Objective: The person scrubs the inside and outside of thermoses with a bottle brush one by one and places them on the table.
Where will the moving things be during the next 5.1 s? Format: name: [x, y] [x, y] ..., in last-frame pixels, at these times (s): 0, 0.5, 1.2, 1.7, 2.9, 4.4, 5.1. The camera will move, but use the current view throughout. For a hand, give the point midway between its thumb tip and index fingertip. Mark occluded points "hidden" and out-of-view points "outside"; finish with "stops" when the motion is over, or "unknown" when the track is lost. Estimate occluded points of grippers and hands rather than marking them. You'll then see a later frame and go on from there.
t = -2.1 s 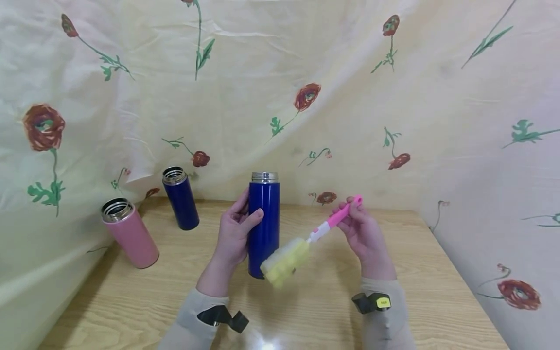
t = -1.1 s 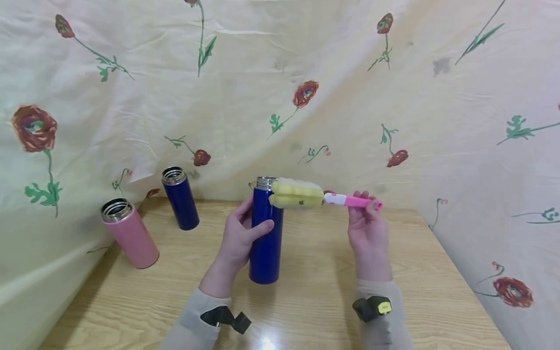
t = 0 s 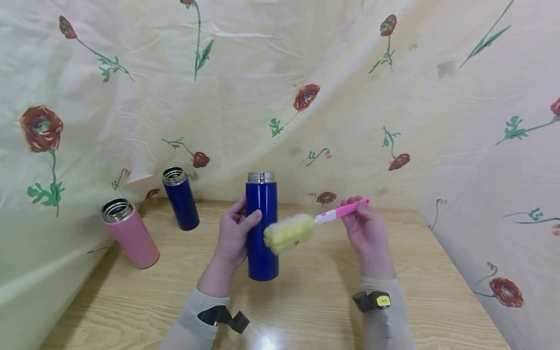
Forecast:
bottle brush with yellow sponge and pink handle: [317, 221] [311, 244] [323, 209] [331, 200] [313, 244] [313, 238] [325, 241]
blue thermos: [263, 227] [259, 228] [270, 236] [271, 235] [252, 198] [256, 196] [252, 197]
left hand: [267, 200] [266, 201] [283, 212] [281, 210] [257, 171] [256, 171] [252, 174]
right hand: [366, 199] [354, 204] [373, 198] [381, 198] [365, 225] [363, 229] [379, 230]

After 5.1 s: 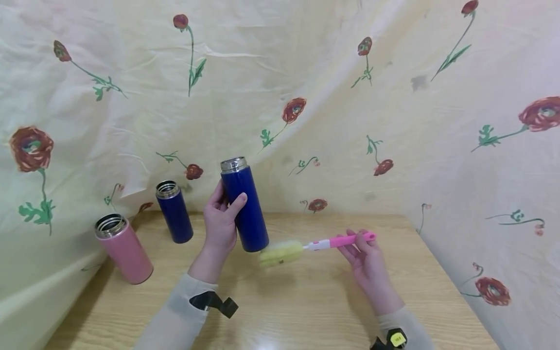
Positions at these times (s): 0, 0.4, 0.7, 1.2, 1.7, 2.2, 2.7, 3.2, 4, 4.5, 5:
bottle brush with yellow sponge and pink handle: [317, 246] [345, 234] [353, 233] [353, 234] [353, 233] [352, 233] [346, 224] [270, 179] [199, 157] [185, 156] [174, 158]
blue thermos: [245, 205] [252, 207] [263, 210] [272, 205] [277, 201] [276, 201] [269, 192] stops
left hand: [244, 183] [251, 187] [263, 194] [277, 193] [282, 192] [281, 193] [241, 197] [173, 210] [179, 208] stops
right hand: [367, 233] [395, 232] [404, 233] [404, 234] [404, 232] [401, 233] [398, 221] [324, 165] [227, 132] [199, 130] [183, 131]

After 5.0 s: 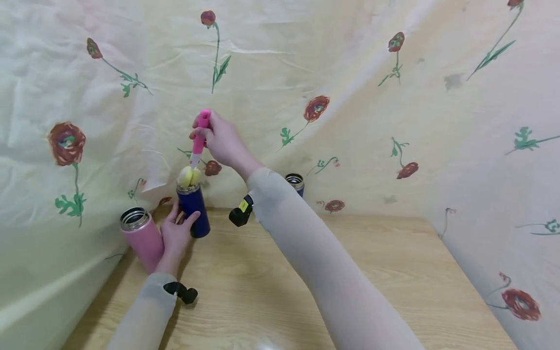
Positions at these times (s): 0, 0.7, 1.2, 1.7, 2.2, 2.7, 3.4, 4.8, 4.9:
bottle brush with yellow sponge and pink handle: [196, 156] [194, 158] [197, 177] [201, 180] [240, 195] [287, 208] [306, 210] [293, 221] [301, 217]
blue thermos: [193, 209] [194, 207] [199, 207] [201, 205] [226, 211] [255, 221] [256, 222] [264, 229] [263, 228]
left hand: [196, 204] [198, 201] [202, 203] [209, 202] [236, 210] [262, 224] [266, 225] [273, 232] [272, 231]
right hand: [205, 129] [196, 132] [195, 159] [202, 169] [252, 178] [321, 193] [351, 201] [334, 203] [342, 202]

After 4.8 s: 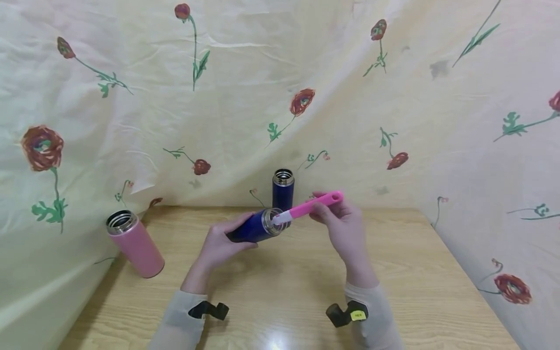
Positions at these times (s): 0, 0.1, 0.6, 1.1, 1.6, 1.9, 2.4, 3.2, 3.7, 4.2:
bottle brush with yellow sponge and pink handle: [283, 219] [290, 215] [309, 218] [280, 236] [277, 221] [293, 215] [309, 227] [282, 221] [299, 215] [314, 220]
right hand: [323, 199] [331, 198] [354, 210] [310, 235] [309, 207] [336, 197] [354, 223] [314, 203] [342, 198] [360, 210]

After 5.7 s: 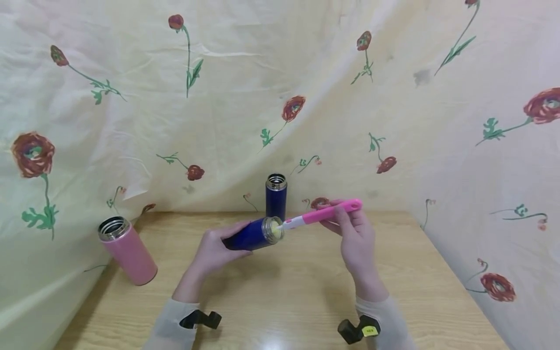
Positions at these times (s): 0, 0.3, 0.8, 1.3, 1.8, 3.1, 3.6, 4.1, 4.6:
bottle brush with yellow sponge and pink handle: [297, 222] [308, 219] [334, 212] [329, 205] [327, 210] [335, 210] [335, 218] [332, 224] [334, 217]
right hand: [342, 205] [356, 202] [393, 195] [388, 193] [380, 197] [386, 201] [381, 202] [383, 203] [392, 200]

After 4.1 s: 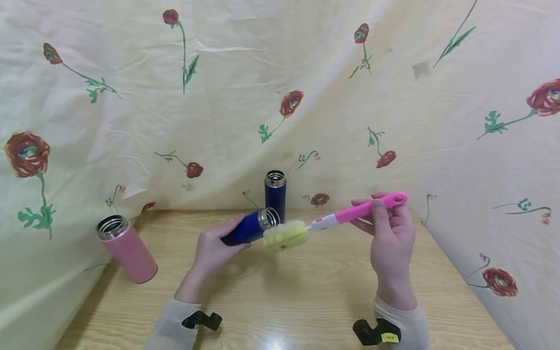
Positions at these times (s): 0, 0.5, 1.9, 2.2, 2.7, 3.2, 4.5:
bottle brush with yellow sponge and pink handle: [331, 221] [333, 213] [318, 205] [318, 206] [316, 207] [311, 218] [313, 215]
blue thermos: [250, 227] [250, 232] [259, 241] [260, 242] [259, 241] [256, 240] [259, 244]
left hand: [256, 232] [259, 234] [264, 228] [268, 230] [267, 228] [261, 223] [267, 226]
right hand: [382, 199] [392, 195] [371, 206] [372, 206] [369, 206] [362, 207] [363, 208]

